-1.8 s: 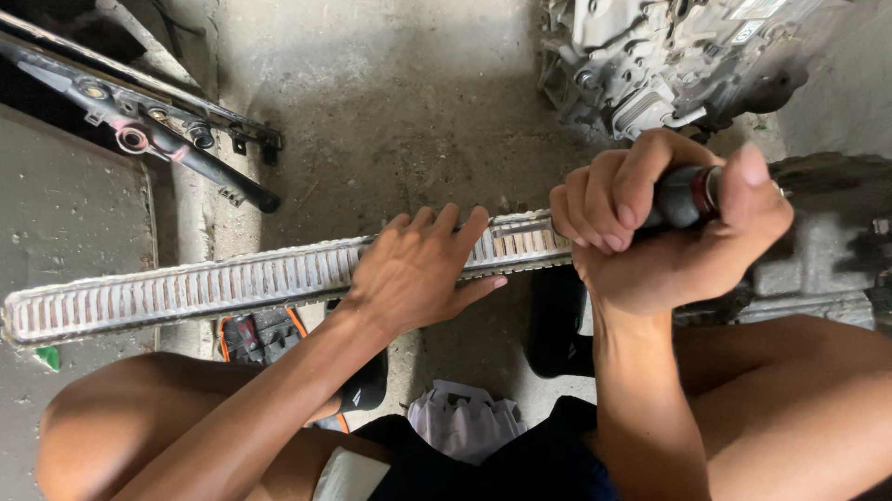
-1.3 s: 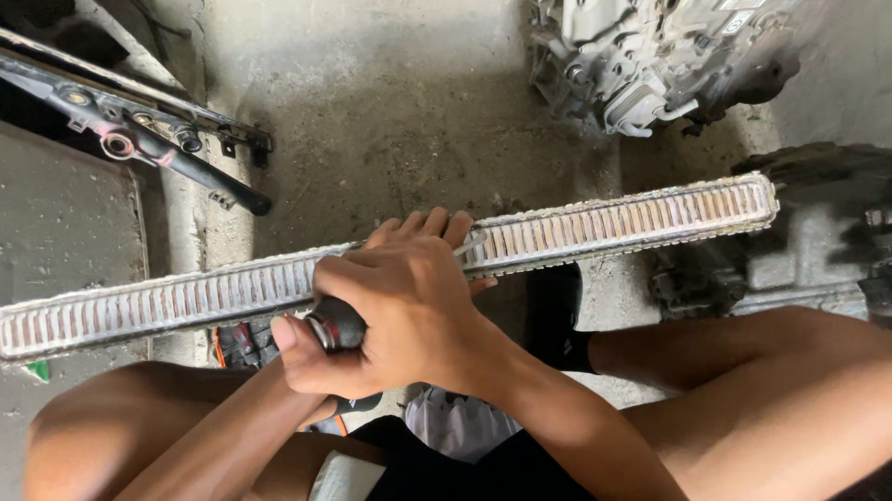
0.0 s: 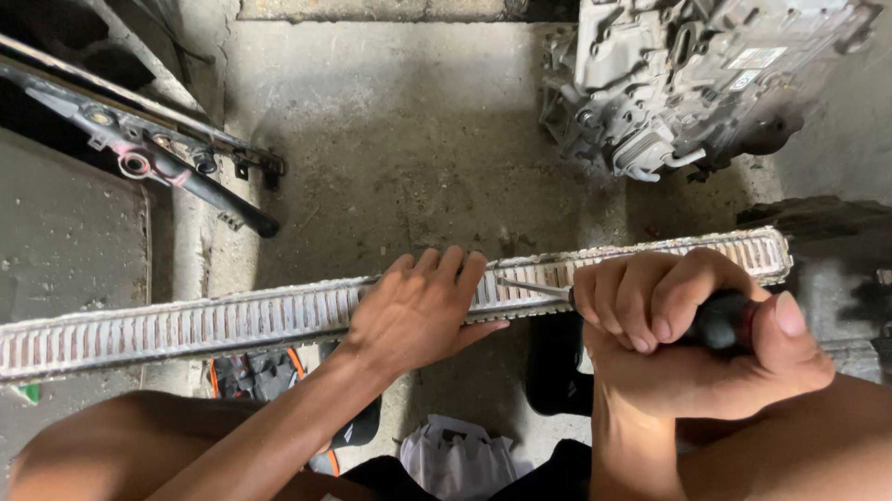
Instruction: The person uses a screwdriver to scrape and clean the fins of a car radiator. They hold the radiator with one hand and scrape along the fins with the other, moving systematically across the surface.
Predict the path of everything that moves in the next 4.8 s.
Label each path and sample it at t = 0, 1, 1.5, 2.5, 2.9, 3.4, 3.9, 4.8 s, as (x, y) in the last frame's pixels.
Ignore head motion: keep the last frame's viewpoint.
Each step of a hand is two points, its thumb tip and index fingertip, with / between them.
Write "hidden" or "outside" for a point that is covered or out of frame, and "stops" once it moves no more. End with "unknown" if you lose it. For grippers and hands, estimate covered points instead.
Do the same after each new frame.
silver car radiator core: (401, 303) (402, 287) (403, 300) (403, 297) (402, 298) (399, 298) (392, 296) (392, 268)
black and red screwdriver: (652, 309) (667, 369) (657, 326) (652, 329) (614, 325) (648, 322) (627, 309) (656, 369)
left hand: (502, 327)/(467, 264) (500, 312)/(470, 253) (503, 323)/(469, 264) (504, 321)/(469, 262) (508, 322)/(470, 267) (510, 319)/(473, 264) (524, 321)/(487, 256) (534, 294)/(495, 234)
right hand: (793, 315)/(666, 349) (804, 404)/(668, 392) (794, 350)/(664, 364) (788, 347)/(652, 364) (721, 335)/(626, 351) (801, 322)/(664, 356) (792, 359)/(630, 328) (827, 436)/(679, 391)

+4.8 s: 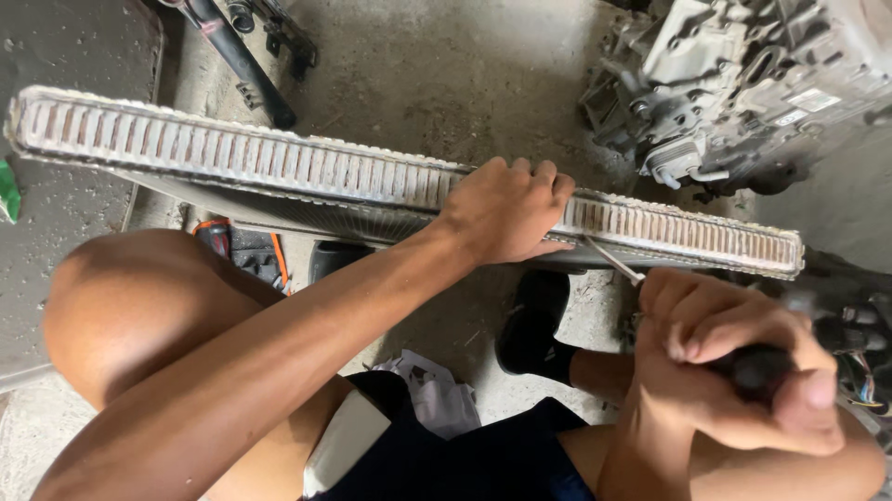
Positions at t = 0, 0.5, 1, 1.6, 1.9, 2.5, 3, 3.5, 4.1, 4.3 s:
black and red screwdriver: (704, 331) (761, 266) (774, 253) (759, 239) (771, 248) (775, 274) (766, 230) (748, 263) (749, 246) (752, 271)
left hand: (565, 252)/(546, 185) (568, 262)/(547, 197) (570, 262)/(548, 198) (569, 260)/(552, 196) (567, 261)/(550, 196) (565, 259)/(543, 194) (560, 261)/(540, 193) (562, 262)/(542, 196) (560, 270)/(542, 199) (564, 258)/(543, 188)
right hand: (861, 403)/(715, 354) outside/(770, 289) outside/(812, 276) outside/(762, 259) outside/(793, 268) outside/(812, 300) outside/(800, 248) outside/(780, 277) outside/(758, 278) outside/(776, 279)

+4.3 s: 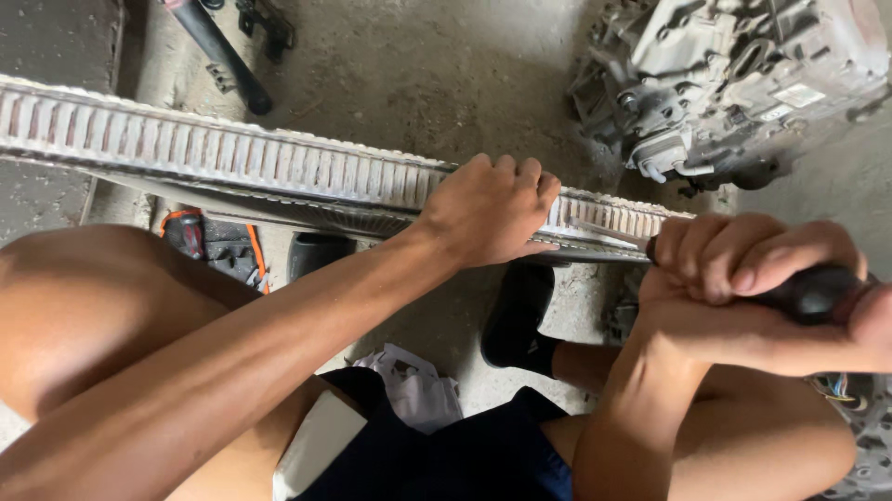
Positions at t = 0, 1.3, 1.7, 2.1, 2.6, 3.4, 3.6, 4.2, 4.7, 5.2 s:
silver car radiator core: (407, 184) (409, 195) (409, 192) (413, 194) (409, 197) (401, 204) (401, 200) (408, 218) (410, 222) (411, 226)
black and red screwdriver: (732, 271) (748, 261) (744, 250) (750, 244) (745, 216) (715, 250) (717, 294) (739, 371) (721, 307) (708, 313)
left hand: (547, 253)/(527, 182) (545, 263)/(526, 191) (547, 261)/(531, 186) (547, 263)/(530, 188) (544, 262)/(525, 191) (537, 266)/(514, 197) (535, 265)/(514, 195) (525, 273)/(500, 206) (532, 281)/(513, 199) (528, 285)/(502, 206)
right hand: outside/(756, 280) (891, 303)/(780, 280) outside/(766, 277) outside/(769, 266) outside/(763, 251) (888, 299)/(720, 299) (872, 326)/(722, 330) (850, 395)/(813, 406) (845, 358)/(726, 349) (829, 359)/(707, 338)

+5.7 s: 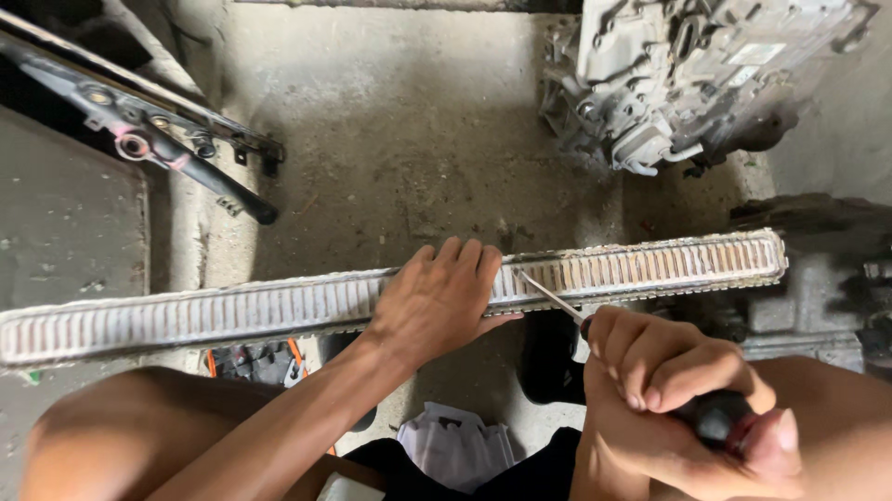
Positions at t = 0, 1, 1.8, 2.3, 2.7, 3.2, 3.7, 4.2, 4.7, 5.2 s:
silver car radiator core: (393, 298) (396, 274) (397, 293) (396, 289) (398, 288) (398, 288) (401, 293) stops
black and red screwdriver: (652, 373) (696, 388) (670, 317) (661, 294) (707, 293) (659, 255) (647, 273) (637, 355) (657, 303) (656, 349)
left hand: (515, 323)/(483, 258) (507, 299)/(474, 241) (507, 318)/(471, 256) (508, 316)/(471, 255) (510, 315)/(473, 254) (511, 315)/(474, 253) (512, 319)/(479, 253) (515, 317)/(486, 256) stops
right hand: (789, 421)/(661, 412) (847, 433)/(711, 411) (840, 350)/(687, 342) (825, 322)/(706, 297) (886, 286)/(759, 277) (790, 247)/(706, 250) (706, 228)/(677, 288) (685, 322)/(670, 373) (744, 270)/(711, 318) (725, 316)/(701, 366)

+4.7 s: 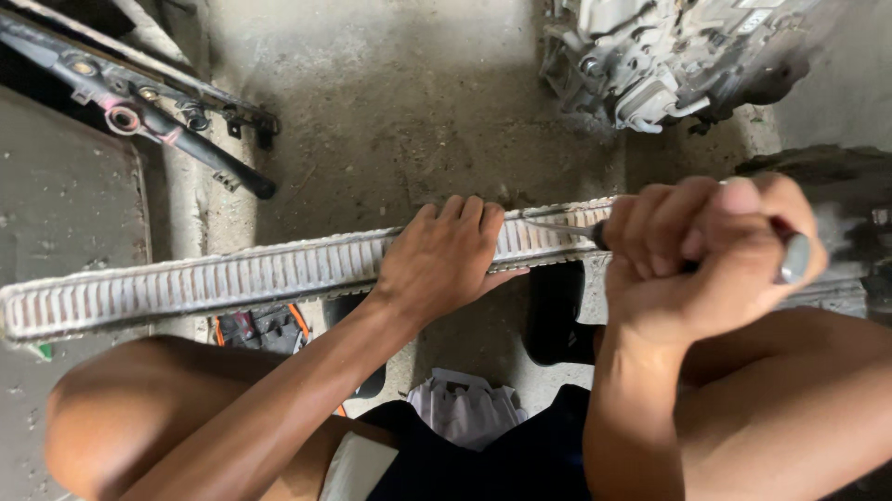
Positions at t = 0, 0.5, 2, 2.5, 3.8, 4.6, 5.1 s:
black and red screwdriver: (661, 244) (660, 290) (669, 269) (661, 294) (671, 305) (663, 320) (673, 295)
right hand: (751, 200)/(716, 255) (731, 249)/(705, 304) (766, 285)/(688, 320) (750, 322)/(683, 330) (778, 338)/(694, 338) (753, 355)/(680, 359) (799, 339)/(703, 328)

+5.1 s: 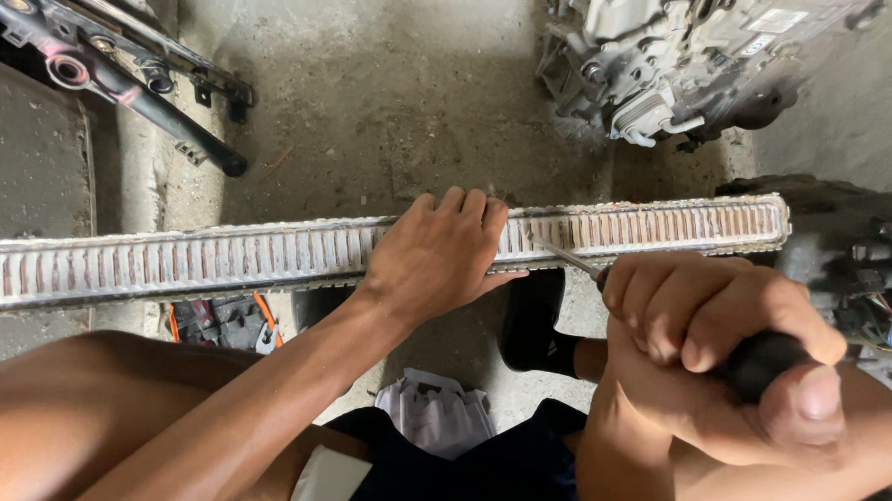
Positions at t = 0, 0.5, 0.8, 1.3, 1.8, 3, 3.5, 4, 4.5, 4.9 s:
silver car radiator core: (387, 248) (393, 251) (391, 246) (396, 246) (397, 243) (401, 266) (406, 267) (411, 262) stops
black and red screwdriver: (683, 323) (664, 344) (680, 347) (666, 325) (669, 289) (757, 261) (745, 272) (778, 273) (768, 277) (715, 283)
left hand: (522, 280)/(481, 211) (525, 285)/(484, 212) (526, 279)/(482, 213) (528, 279)/(484, 213) (531, 276)/(491, 209) (532, 289)/(486, 229) (533, 290)/(494, 231) (546, 289)/(504, 222) stops
right hand: (826, 387)/(707, 359) (756, 414)/(672, 390) (790, 408)/(699, 386) (768, 395)/(672, 359) (715, 336)/(690, 331) outside/(816, 243) (854, 285)/(809, 298) (859, 291)/(820, 307) (817, 311)/(818, 303) (805, 319)/(751, 307)

